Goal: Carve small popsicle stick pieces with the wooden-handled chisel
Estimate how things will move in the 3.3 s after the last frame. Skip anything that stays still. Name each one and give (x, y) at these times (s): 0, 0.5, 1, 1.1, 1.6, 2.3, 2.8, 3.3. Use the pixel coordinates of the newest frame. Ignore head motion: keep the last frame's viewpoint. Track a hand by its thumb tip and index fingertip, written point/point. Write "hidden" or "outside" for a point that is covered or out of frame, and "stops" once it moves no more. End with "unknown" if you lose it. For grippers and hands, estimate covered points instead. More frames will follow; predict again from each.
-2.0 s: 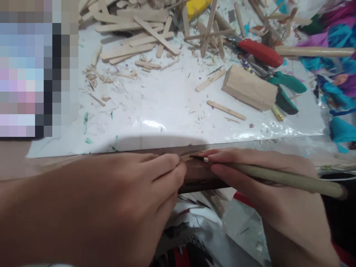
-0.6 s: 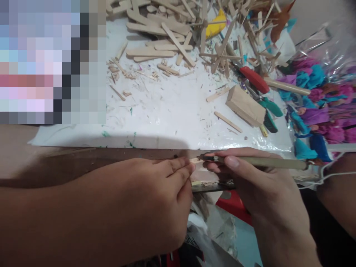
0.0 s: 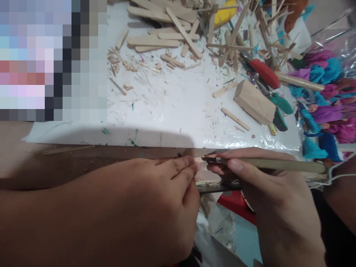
wooden-handled chisel: (266, 164) (268, 168) (271, 168) (270, 169) (270, 172) (269, 162) (276, 171) (284, 176)
left hand: (180, 201)/(199, 182) (180, 195)/(198, 179) (181, 194)/(198, 180) (180, 193)/(198, 178) (182, 201)/(200, 180) (183, 200)/(199, 181) (184, 199)/(200, 180) (186, 198)/(201, 180)
right hand: (223, 160)/(223, 155) (223, 161)/(225, 157) (227, 156)/(226, 154) (224, 159)/(227, 156) (220, 166)/(224, 161) (221, 150)/(218, 155) (223, 158)/(228, 156) (227, 165)/(231, 158)

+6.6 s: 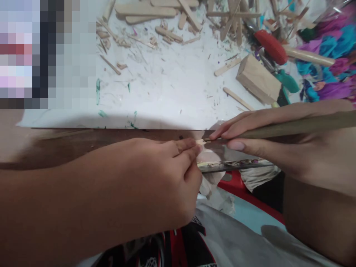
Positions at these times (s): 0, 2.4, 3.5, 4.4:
wooden-handled chisel: hidden (288, 175) (275, 129) (271, 121)
small notched popsicle stick: (201, 142) (208, 138) (203, 140) (203, 140)

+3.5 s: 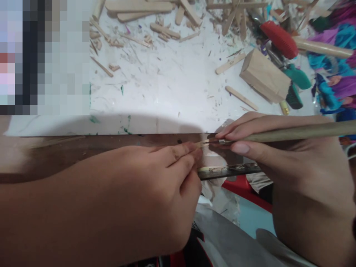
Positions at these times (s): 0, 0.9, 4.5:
wooden-handled chisel: (284, 134) (279, 125) hidden
right hand: (222, 144)/(228, 140) (226, 130)/(229, 130) unknown

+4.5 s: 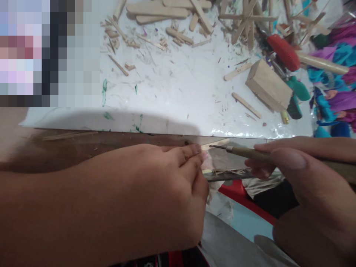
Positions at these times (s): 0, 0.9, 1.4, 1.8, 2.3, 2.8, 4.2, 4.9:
wooden-handled chisel: hidden hidden hidden (304, 171) (291, 173) (275, 172) (281, 177) (282, 175)
small notched popsicle stick: (210, 145) (211, 147) (212, 144) (216, 144) (227, 155) (224, 153) stops
left hand: (184, 183)/(205, 169) (185, 185)/(205, 168) (190, 185)/(206, 168) (205, 185)/(205, 180) (207, 164)/(200, 171) (205, 154)/(207, 160) (191, 155)/(192, 173) (187, 164)/(181, 177)

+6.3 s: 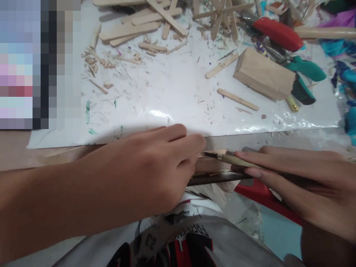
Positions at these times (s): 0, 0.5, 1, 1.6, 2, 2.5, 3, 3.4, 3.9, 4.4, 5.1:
wooden-handled chisel: (270, 172) (272, 180) (277, 180) (268, 193) (279, 189) (281, 173) (313, 154) (300, 165) (279, 153) (236, 105) outside
small notched popsicle stick: (207, 154) (209, 154) (208, 157) (208, 155) (209, 155) (206, 154) (205, 157) (206, 158) (202, 158) (204, 160) (211, 156)
left hand: (173, 161)/(174, 173) (170, 157)/(174, 175) (182, 160)/(180, 174) (171, 161)/(182, 174) (173, 162)/(179, 174) (178, 164)/(182, 170) (184, 174)/(184, 177) (189, 169)/(182, 177) (179, 160)/(176, 176) (177, 165)/(178, 172) (183, 164)/(193, 167)
right hand: (250, 164)/(237, 155) (243, 169)/(233, 158) (251, 169)/(247, 158) (239, 180)/(238, 163) (247, 174)/(255, 161) (251, 163)/(258, 150) (275, 154)/(275, 146) (236, 162)/(233, 161) (215, 159)/(215, 160) (201, 142)/(212, 157) (260, 134)/(264, 149)

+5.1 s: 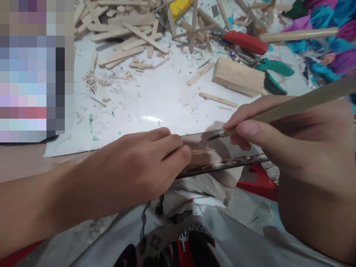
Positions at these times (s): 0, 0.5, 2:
wooden-handled chisel: (286, 110) (249, 123) (246, 135)
small notched popsicle stick: (196, 148) (190, 146) (188, 147)
left hand: (172, 157)/(184, 160) (174, 149)/(171, 157) (169, 149)/(170, 160)
right hand: (227, 124)/(231, 136) (207, 135)/(211, 142) (203, 146)/(204, 149)

